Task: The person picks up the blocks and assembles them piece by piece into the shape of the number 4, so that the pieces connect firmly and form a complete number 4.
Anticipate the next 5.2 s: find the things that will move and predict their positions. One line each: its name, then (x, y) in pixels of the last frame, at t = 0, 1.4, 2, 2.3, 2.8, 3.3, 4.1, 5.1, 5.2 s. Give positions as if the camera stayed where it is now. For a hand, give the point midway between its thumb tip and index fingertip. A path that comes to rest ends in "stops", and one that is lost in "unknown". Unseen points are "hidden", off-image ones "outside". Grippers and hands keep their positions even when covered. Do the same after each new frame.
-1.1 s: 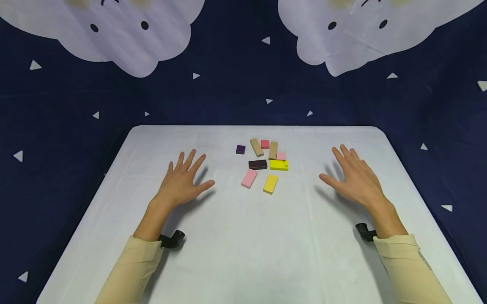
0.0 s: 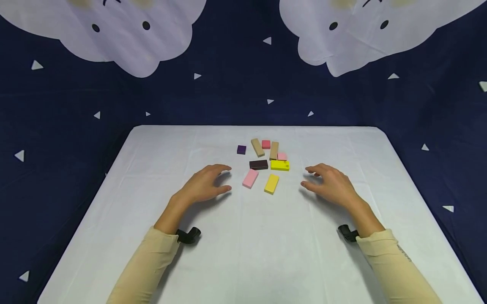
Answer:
pale yellow rectangular block: (272, 183) (271, 184) (271, 184) (271, 184) (272, 183) (271, 186) (263, 200) (261, 214) (261, 215)
left hand: (231, 179) (253, 180) (253, 181) stops
right hand: (305, 177) (275, 186) (275, 186) (275, 186) (275, 186) (274, 188) (266, 200) (265, 217) (264, 218)

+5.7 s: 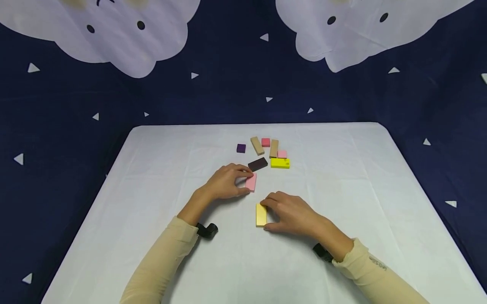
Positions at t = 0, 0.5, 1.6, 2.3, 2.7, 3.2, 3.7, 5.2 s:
right hand: (264, 217) (263, 214) (265, 207) (273, 182) (281, 170) (285, 160) (283, 155) (286, 153)

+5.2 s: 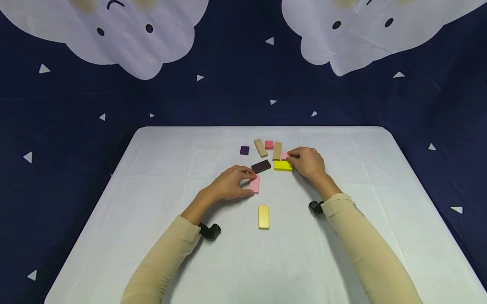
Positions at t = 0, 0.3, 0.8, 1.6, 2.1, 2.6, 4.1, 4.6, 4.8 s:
long light pink block: (254, 184) (255, 184) (254, 185) (257, 186) (259, 189) (262, 192) stops
left hand: (256, 186) (256, 185) (256, 185) (258, 187) (261, 189) (265, 193) (265, 199) stops

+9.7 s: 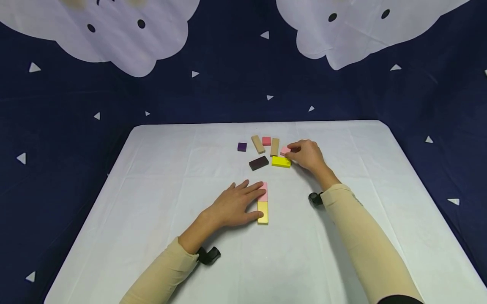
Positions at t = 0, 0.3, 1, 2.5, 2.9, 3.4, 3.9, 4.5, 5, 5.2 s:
small light pink square block: (285, 151) (285, 151) (283, 153) (263, 172) (262, 174) stops
right hand: (288, 151) (287, 151) (285, 152) (264, 172) stops

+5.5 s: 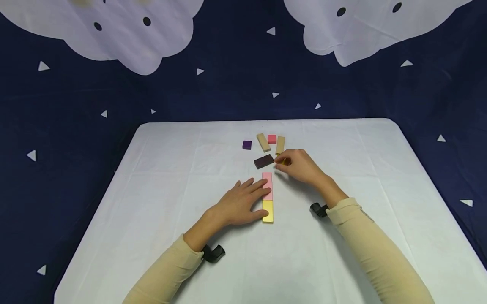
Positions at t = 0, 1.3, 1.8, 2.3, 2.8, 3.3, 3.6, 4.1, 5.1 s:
bright yellow rectangular block: (285, 160) (286, 160) (283, 164) (282, 170) (282, 173) (282, 176) stops
right hand: (276, 165) (288, 161) (285, 164) (284, 171) (284, 174) stops

